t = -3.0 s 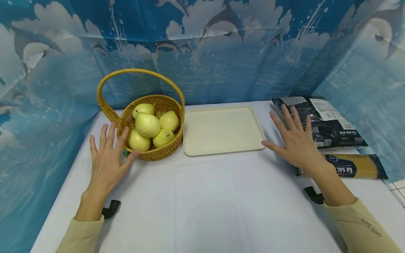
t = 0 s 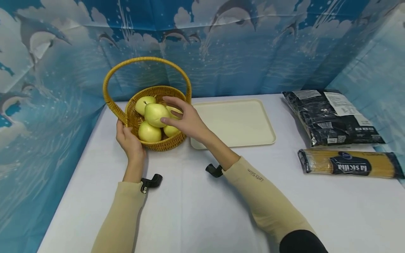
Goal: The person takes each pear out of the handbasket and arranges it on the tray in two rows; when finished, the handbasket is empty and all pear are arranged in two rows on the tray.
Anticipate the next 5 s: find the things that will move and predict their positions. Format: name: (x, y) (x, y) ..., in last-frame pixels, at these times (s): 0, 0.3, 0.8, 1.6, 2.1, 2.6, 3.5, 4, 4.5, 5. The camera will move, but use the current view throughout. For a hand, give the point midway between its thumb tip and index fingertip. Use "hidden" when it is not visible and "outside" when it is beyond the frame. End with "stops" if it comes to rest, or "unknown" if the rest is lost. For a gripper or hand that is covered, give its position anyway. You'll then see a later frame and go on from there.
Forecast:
yellow-green pear: (156, 115) (157, 114) (157, 114) (160, 109) (177, 99) (199, 87) (204, 106) (203, 110) stops
right hand: (168, 108) (164, 108) (162, 112) (165, 109) (182, 98) (205, 85) (210, 103) stops

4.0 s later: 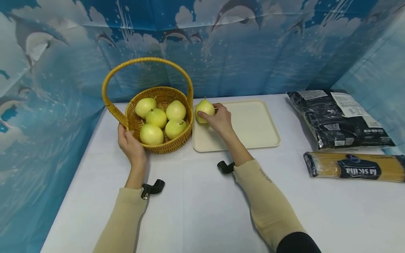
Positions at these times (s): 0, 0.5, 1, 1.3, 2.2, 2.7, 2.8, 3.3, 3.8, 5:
right hand: (211, 109) (211, 109) (213, 107) (209, 109) (211, 108) (214, 95) (213, 92) (193, 99) (183, 111) (178, 126)

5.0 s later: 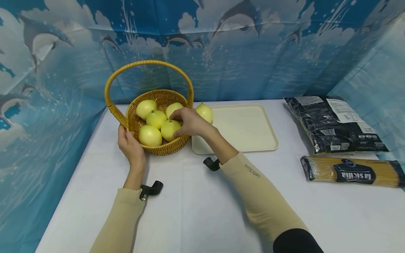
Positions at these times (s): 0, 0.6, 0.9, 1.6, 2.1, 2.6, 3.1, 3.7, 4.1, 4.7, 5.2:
yellow-green pear: (171, 130) (169, 131) (169, 131) (169, 127) (181, 119) (192, 113) (206, 103) (227, 103) (227, 112) (225, 108) (225, 112)
right hand: (178, 127) (173, 130) (173, 131) (173, 126) (184, 118) (195, 113) (211, 100) (231, 100) (232, 109) (236, 105) (234, 108)

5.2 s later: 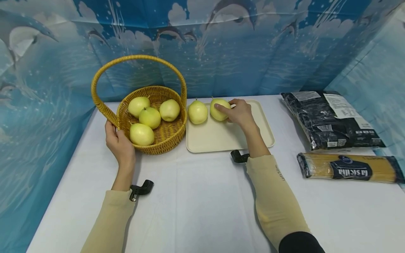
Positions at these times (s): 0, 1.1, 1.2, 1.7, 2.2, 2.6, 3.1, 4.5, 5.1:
right hand: (229, 105) (233, 96) (233, 93) (224, 87) (204, 98) (189, 110) (175, 116) (146, 131) (142, 133)

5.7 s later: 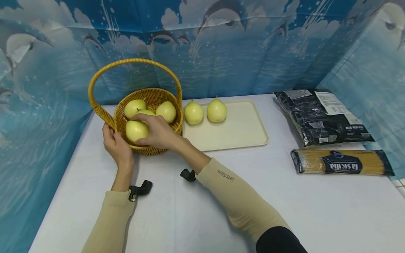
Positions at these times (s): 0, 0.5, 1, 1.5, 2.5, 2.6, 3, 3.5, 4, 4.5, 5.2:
yellow-green pear: (137, 131) (143, 128) (159, 123) (176, 111) (222, 94) (225, 95) (241, 98) (244, 105) (243, 106) (240, 107) (239, 107)
right hand: (139, 131) (144, 128) (162, 122) (182, 108) (229, 89) (232, 90) (247, 94) (251, 100) (250, 101) (248, 101) (248, 92)

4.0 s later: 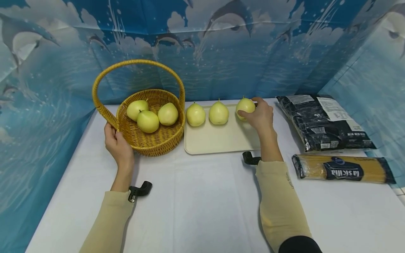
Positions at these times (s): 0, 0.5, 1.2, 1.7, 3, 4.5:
right hand: (253, 104) (251, 105) (251, 95) (230, 97) (195, 115) (154, 116)

